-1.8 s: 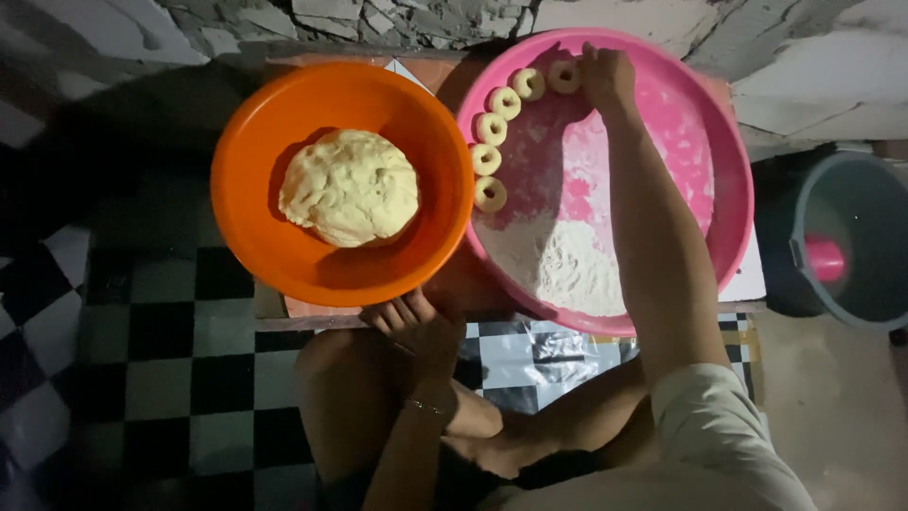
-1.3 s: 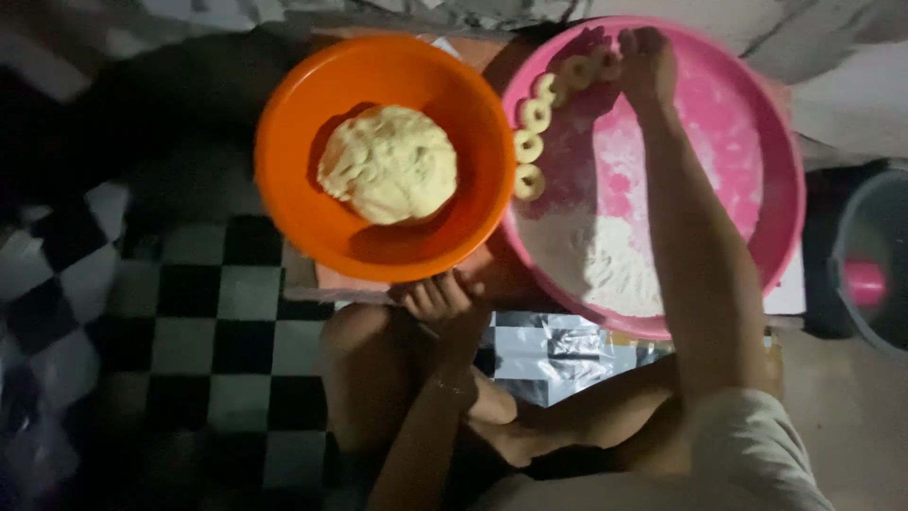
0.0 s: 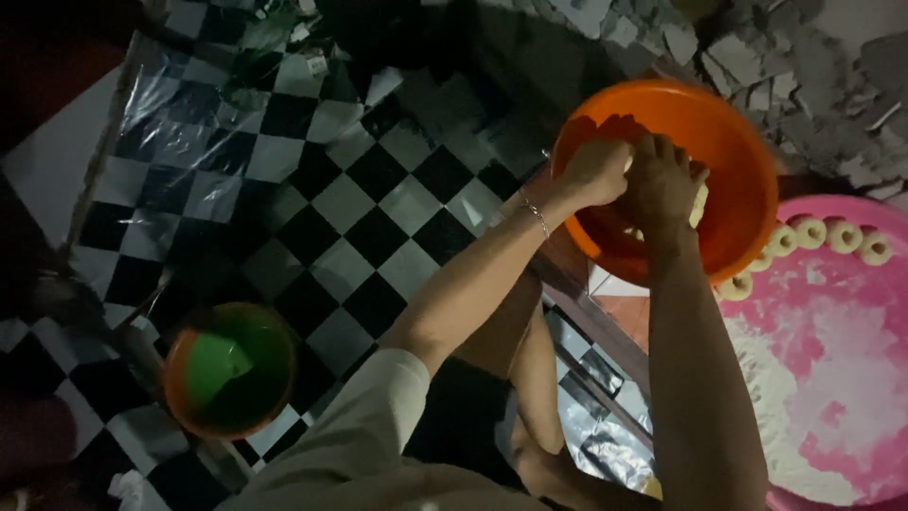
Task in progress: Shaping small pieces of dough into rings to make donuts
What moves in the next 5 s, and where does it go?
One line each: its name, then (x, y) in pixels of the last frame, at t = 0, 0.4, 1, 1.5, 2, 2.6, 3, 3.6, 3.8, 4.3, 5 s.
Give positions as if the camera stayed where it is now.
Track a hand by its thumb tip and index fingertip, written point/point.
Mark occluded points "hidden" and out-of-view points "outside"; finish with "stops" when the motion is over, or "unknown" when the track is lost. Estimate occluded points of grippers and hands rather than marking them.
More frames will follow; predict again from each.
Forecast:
small piece of dough: (626, 163) (645, 164) (650, 144) (671, 344) (676, 393) (693, 410) (689, 418) (680, 419) (656, 428) (682, 437) (668, 429)
left hand: (619, 171)/(623, 168) (632, 171)/(644, 172) (656, 122)/(667, 128) (658, 323)/(669, 324) (669, 340)/(700, 349) (697, 355)/(713, 365) (661, 312)/(724, 343) (632, 294)/(688, 327) (661, 324)/(717, 344) (637, 327)/(692, 356) (659, 350)/(697, 360)
right hand: (625, 167)/(638, 148) (645, 153)/(652, 144) (644, 193)/(661, 118) (695, 354)/(685, 345) (731, 394)/(760, 377) (767, 403)/(779, 394) (791, 457)/(701, 409) (725, 456)/(679, 386) (747, 434)/(677, 405) (747, 509)/(682, 409) (703, 469)/(658, 402)

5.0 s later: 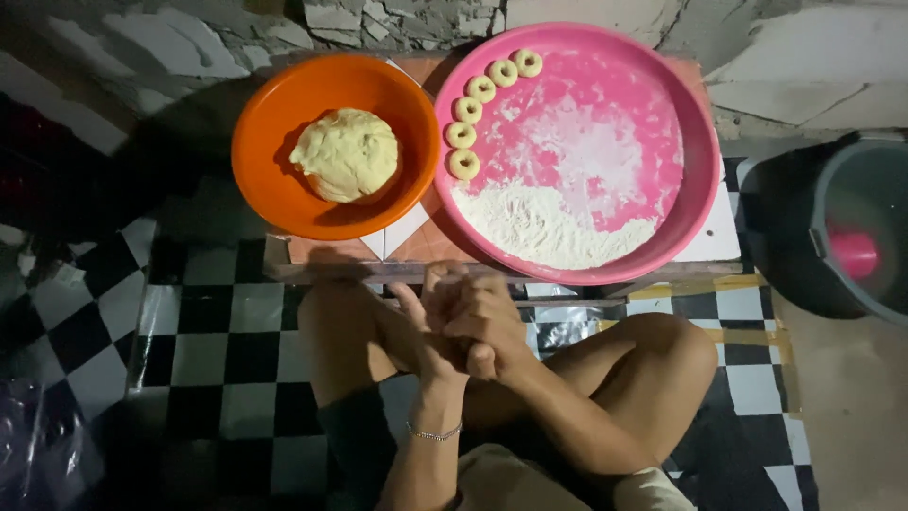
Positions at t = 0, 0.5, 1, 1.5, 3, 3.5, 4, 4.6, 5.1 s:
small piece of dough: (467, 342) (473, 338) (480, 346) (481, 337) hidden hidden hidden (390, 308) (537, 312)
left hand: (412, 299)/(464, 268) (415, 285)/(480, 265) (426, 272)/(469, 246) (394, 286)/(462, 252) (332, 172)/(279, 137) (329, 181)/(335, 173) (328, 182)/(319, 166) (347, 267)/(354, 256) (495, 283)/(518, 267)
right hand: (482, 355)/(441, 333) (503, 286)/(491, 277) (518, 285)/(495, 266) (542, 339)/(471, 313) (369, 217)/(351, 168) (366, 194)/(324, 145) (366, 190)/(324, 138) (356, 277)/(341, 246) (555, 272)/(553, 268)

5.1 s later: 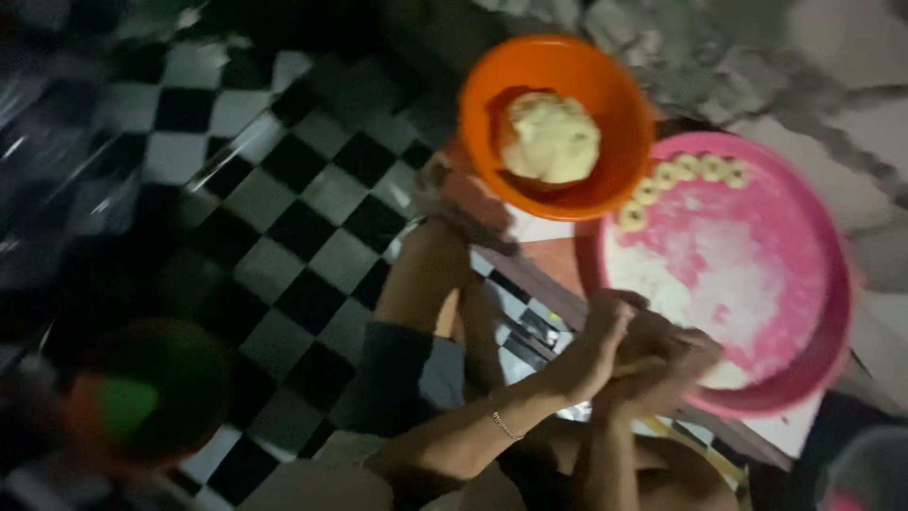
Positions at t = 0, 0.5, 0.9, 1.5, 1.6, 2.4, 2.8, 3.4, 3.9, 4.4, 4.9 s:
small piece of dough: (634, 368) (621, 356) (611, 347) (603, 371) (603, 373) (589, 370) (609, 365) (606, 364) (604, 364) (588, 373) (591, 381)
left hand: (623, 321)/(641, 318) (570, 287)/(635, 290) (606, 278)/(636, 312) (572, 285)/(627, 302) (573, 283)/(625, 305) (542, 283)/(590, 280) (598, 307)/(620, 313) (563, 285)/(605, 296) (559, 288)/(622, 298) (527, 281)/(592, 293) (584, 321)/(604, 299)
right hand: (669, 343)/(671, 340) (646, 400)/(596, 387) (680, 359)/(687, 341) (680, 357)/(674, 328) (679, 380)/(668, 333) (652, 358)/(589, 328) (692, 337)/(676, 319) (613, 323)/(618, 317) (689, 392)/(618, 358) (676, 422)/(602, 356) (667, 375)/(655, 347)

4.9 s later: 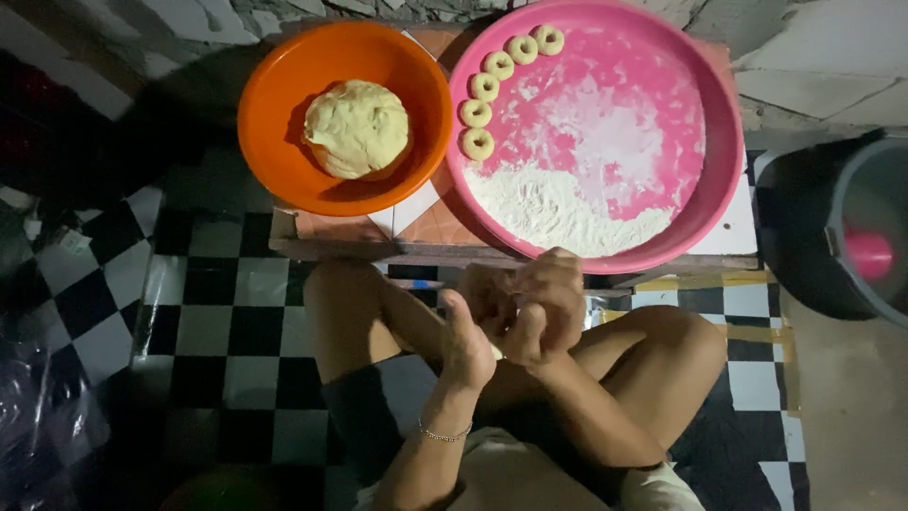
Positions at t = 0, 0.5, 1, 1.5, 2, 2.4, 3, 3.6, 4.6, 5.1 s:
left hand: (468, 295)/(489, 258) (416, 268)/(483, 249) (392, 276)/(460, 265) (415, 276)/(472, 259) (425, 292)/(489, 257) (403, 291)/(463, 257) (419, 276)/(465, 295) (429, 297)/(471, 293) (404, 305)/(477, 267) (428, 276)/(498, 272)
right hand: (536, 313)/(521, 291) (560, 306)/(488, 311) (512, 328)/(463, 317) (474, 298)/(487, 295) (548, 311)/(506, 304) (554, 360)/(484, 336) (534, 363)/(497, 326) (480, 327)/(487, 316) (525, 353)/(501, 343) (530, 313)/(503, 311)

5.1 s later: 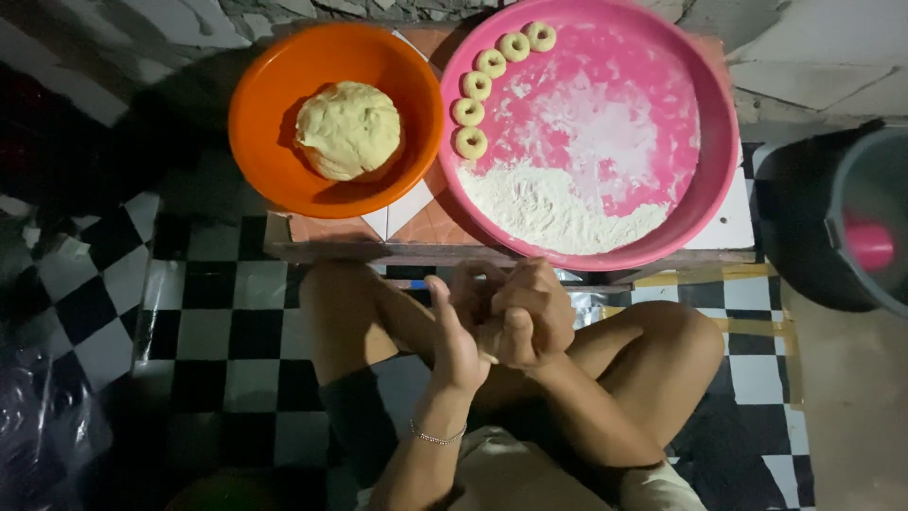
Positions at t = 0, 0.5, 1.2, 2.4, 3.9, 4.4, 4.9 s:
left hand: (423, 275)/(494, 270) (427, 280)/(489, 253) (423, 259)/(491, 256) (405, 286)/(484, 257) (418, 314)/(495, 265) (400, 299)/(477, 262) (417, 319)/(470, 307)
right hand: (524, 312)/(497, 309) (522, 310)/(501, 315) (535, 312)/(506, 302) (536, 346)/(495, 352) (507, 324)/(514, 316) (546, 374)/(497, 353) (520, 352)/(495, 340)

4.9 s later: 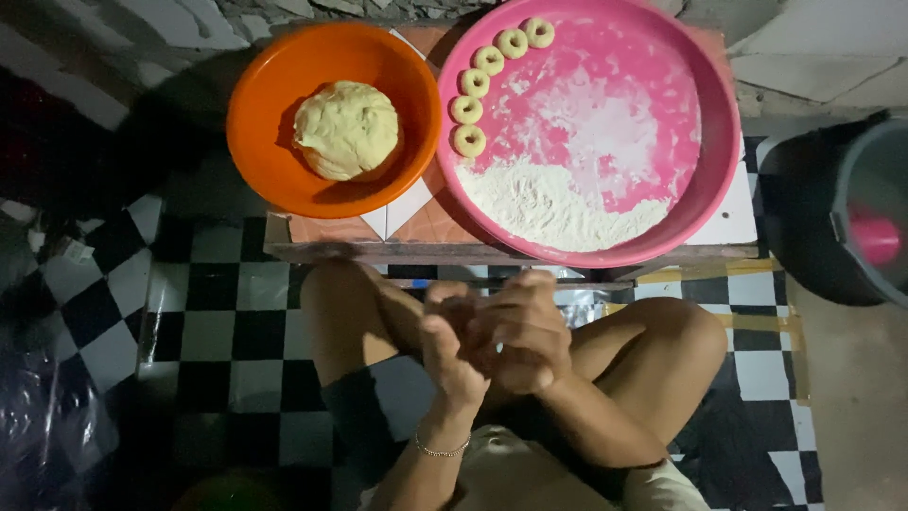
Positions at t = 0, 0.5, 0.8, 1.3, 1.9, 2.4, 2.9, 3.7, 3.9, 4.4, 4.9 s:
left hand: (415, 319)/(469, 307) (431, 284)/(502, 257) (416, 294)/(466, 284) (476, 265)/(514, 272) (455, 288)/(485, 300) (421, 282)/(486, 268) (413, 300)/(479, 293) (421, 302)/(474, 293) (429, 284)/(491, 265) (410, 311)/(459, 299) (437, 286)/(495, 267)
right hand: (518, 352)/(493, 340) (545, 331)/(505, 320) (508, 375)/(475, 350) (502, 375)/(477, 348) (475, 366)/(483, 346) (531, 364)/(490, 355) (518, 357)/(491, 334) (536, 363)/(498, 341) (521, 345)/(499, 324) (507, 349)/(497, 328) (492, 302)/(516, 291)

